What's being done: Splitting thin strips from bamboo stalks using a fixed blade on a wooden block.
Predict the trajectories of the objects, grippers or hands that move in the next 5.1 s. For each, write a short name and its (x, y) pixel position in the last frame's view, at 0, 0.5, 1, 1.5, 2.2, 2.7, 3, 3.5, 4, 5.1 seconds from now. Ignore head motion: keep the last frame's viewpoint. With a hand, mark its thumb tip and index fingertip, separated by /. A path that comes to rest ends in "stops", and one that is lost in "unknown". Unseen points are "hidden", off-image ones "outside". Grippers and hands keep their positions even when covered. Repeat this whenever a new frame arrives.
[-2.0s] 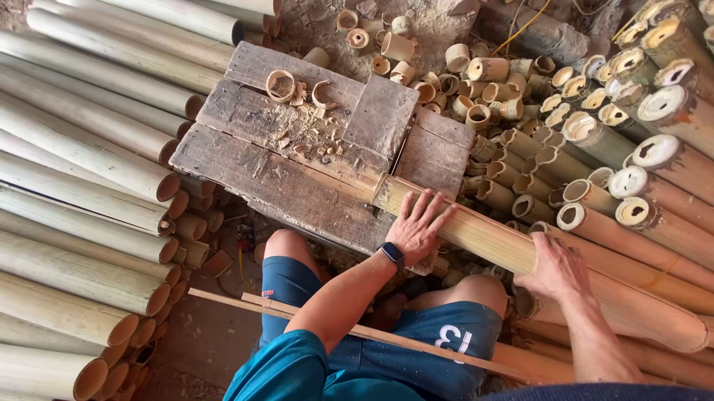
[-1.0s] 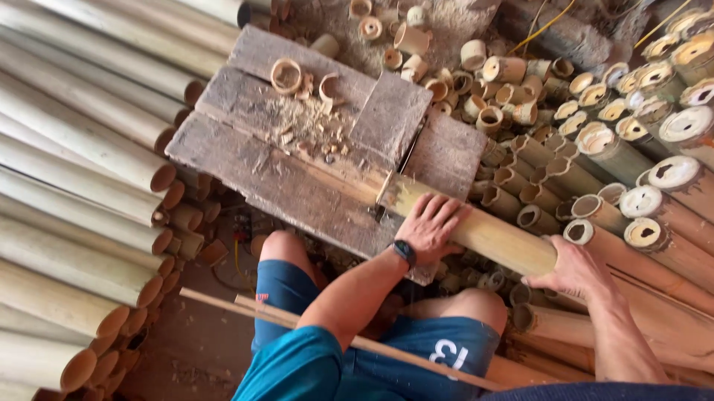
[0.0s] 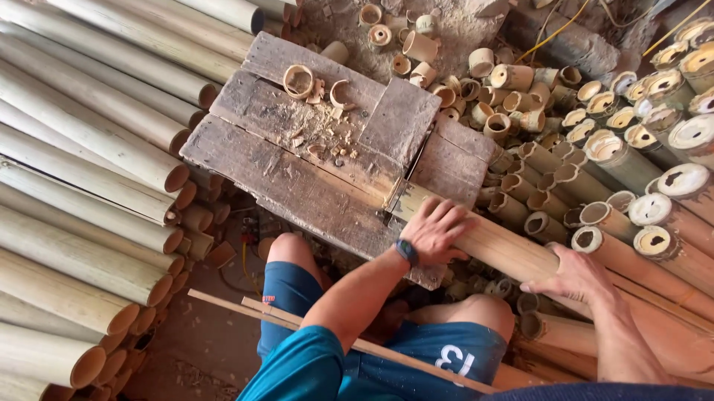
pale bamboo tube: (552, 273) (556, 275) (555, 282) (514, 327) (518, 348) (564, 362) (659, 334) (478, 276) (536, 297) (545, 275)
thin bamboo measuring strip: (653, 301) (655, 301) (589, 306) (529, 312) (521, 321) (560, 323) (524, 292) (470, 246) (543, 282) (633, 298)
left hand: (464, 259)/(477, 216) (466, 262)/(480, 215) (467, 264)/(470, 211) (440, 287)/(411, 231) (436, 283)/(419, 271) (461, 321)/(442, 293) (522, 309)/(501, 234) (469, 241)/(453, 226) (453, 272)/(469, 247) (464, 266)/(476, 223)
right hand: (526, 292)/(552, 249) (525, 291)/(552, 250) (521, 297)/(546, 256) (505, 347)/(540, 305) (531, 348)/(555, 340) (620, 389)/(602, 344) (679, 363)/(709, 339) (494, 343)/(527, 284) (520, 309)/(539, 265) (526, 299)/(551, 251)

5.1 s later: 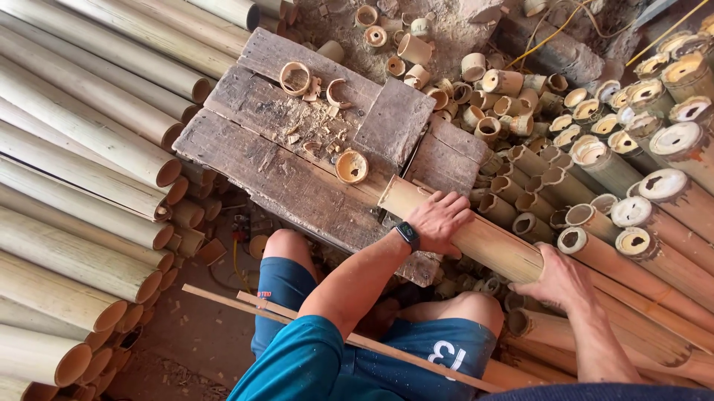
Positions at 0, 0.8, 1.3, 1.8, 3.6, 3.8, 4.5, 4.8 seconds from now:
thin bamboo measuring strip: (614, 292) (613, 282) (617, 282) hidden hidden (451, 326) outside outside
bamboo node offcut with hole: (351, 167) (351, 167) (351, 167) (351, 167) (352, 166) (357, 170) (483, 218) hidden
thin bamboo ring offcut: hidden hidden hidden (364, 194) (364, 194) (352, 213) (621, 320) hidden
left hand: (457, 258)/(469, 217) (455, 253)/(465, 203) (458, 250)/(465, 203) (459, 240)/(469, 198) (357, 193)/(357, 159) (352, 191)/(352, 178) (503, 242)/(511, 219) (503, 348)/(502, 335)
right hand: (514, 291)/(539, 246) (512, 284)/(539, 243) (511, 276)/(539, 233) (506, 277)/(535, 236) unknown

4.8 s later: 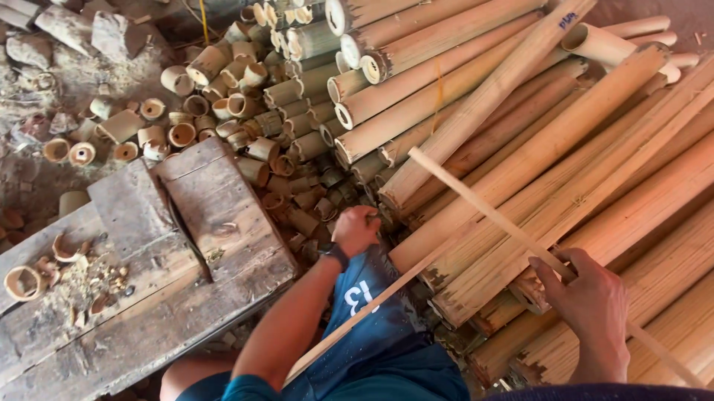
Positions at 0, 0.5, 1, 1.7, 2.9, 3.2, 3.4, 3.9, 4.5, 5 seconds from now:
tan bamboo tube: (496, 145) (496, 145) (498, 122) (349, 251) (387, 192) (378, 158) (372, 152) (363, 143) (357, 141) (367, 143)
bamboo tube with blue marking: (488, 102) (478, 99) (471, 64) stops
thin bamboo measuring strip: (552, 262) (555, 244) (554, 243) (396, 233) (363, 189) (352, 155) (346, 146) (363, 119) hidden hidden
left hand: (380, 221)/(376, 212) (401, 199)/(388, 207) (435, 168)/(401, 158) (212, 362)/(208, 333) (260, 278)/(233, 267) (288, 229)/(260, 201) (286, 219)/(252, 191) (277, 206)/(235, 176) (272, 207)/(235, 181) (282, 210)/(241, 180)
right hand: (534, 263)/(558, 260) (559, 254)/(572, 254) (547, 250)/(557, 236) (381, 253)/(369, 237) (364, 227)/(346, 187) (351, 201)/(330, 158) (342, 191)/(321, 150) (330, 183)/(315, 139) (332, 182)/(325, 138) (339, 183)/(332, 139)

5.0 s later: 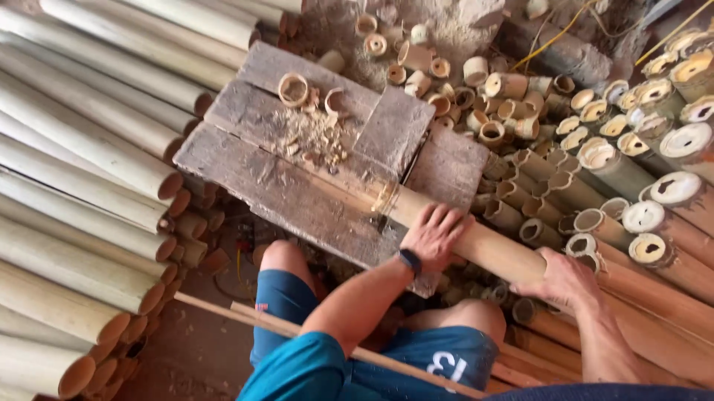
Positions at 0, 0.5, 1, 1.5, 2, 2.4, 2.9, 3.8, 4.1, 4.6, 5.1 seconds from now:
tan bamboo tube: (549, 278) (546, 276) (519, 308) (506, 347) (482, 337) (492, 343) outside (524, 322) (531, 302) (536, 288) (531, 276)
thin bamboo measuring strip: hidden hidden (539, 296) (516, 340) (480, 330) (484, 340) (504, 330) (538, 312) (539, 285) (549, 273) hidden
left hand: (463, 263)/(470, 216) (465, 259)/(472, 211) (440, 249)/(415, 210) (396, 298)/(380, 280) (364, 297)/(356, 284) (364, 307)/(355, 293) (442, 313)/(438, 277) (469, 282)/(459, 284) (451, 281)/(469, 247) (450, 266)/(470, 228) (448, 262)/(459, 217)
right hand: (515, 291)/(541, 253) (513, 286)/(542, 241) (507, 324)/(530, 281) (503, 339)/(508, 318) (473, 340)/(457, 347) (502, 343)/(480, 316) (614, 341)/(639, 323) (522, 326)/(533, 293) (511, 317)/(535, 274) (521, 309)/(542, 263) (521, 301)/(544, 254)

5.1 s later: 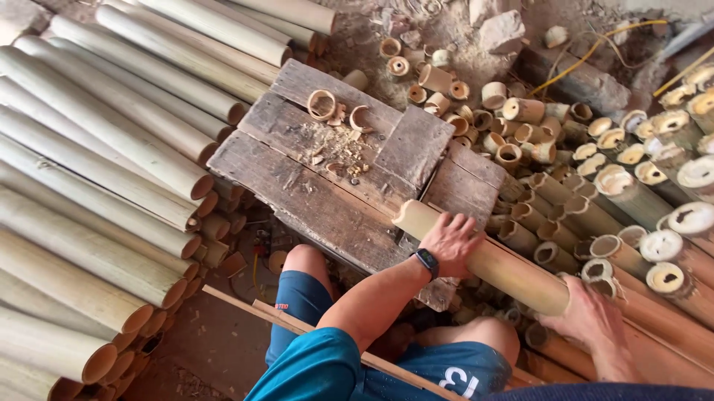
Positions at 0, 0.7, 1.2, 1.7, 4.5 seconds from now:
tan bamboo tube: (552, 295) (533, 289) (540, 288) (551, 289) hidden
jagged bamboo end offcut: hidden hidden hidden (410, 208) (315, 157)
left hand: (468, 274)/(481, 231) (481, 286)/(495, 241) (479, 285)/(494, 243) (476, 276)/(493, 236) (353, 151)/(301, 135)
right hand: (540, 321)/(566, 275) (540, 321)/(569, 287) (546, 320)/(580, 287) (539, 314)/(580, 275) unknown

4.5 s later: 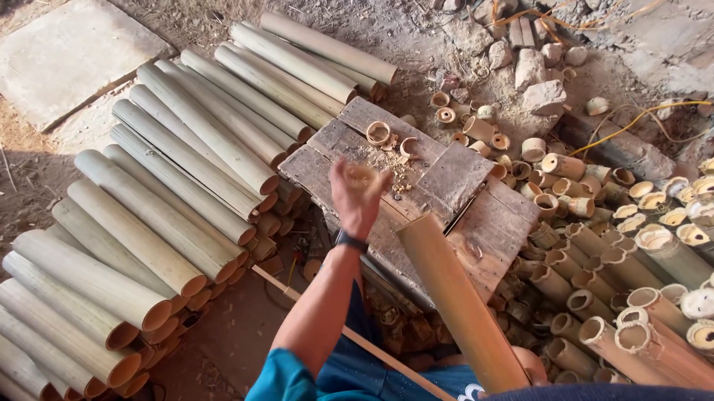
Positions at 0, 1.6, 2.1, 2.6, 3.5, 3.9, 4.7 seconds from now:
tan bamboo tube: hidden (298, 151) (279, 71) (279, 71) hidden hidden hidden
thin bamboo measuring strip: hidden hidden hidden (470, 363) outside outside outside
left hand: (395, 171)/(353, 157) (314, 213)/(316, 219) (374, 156)/(367, 141) (398, 373)/(411, 332) outside outside outside

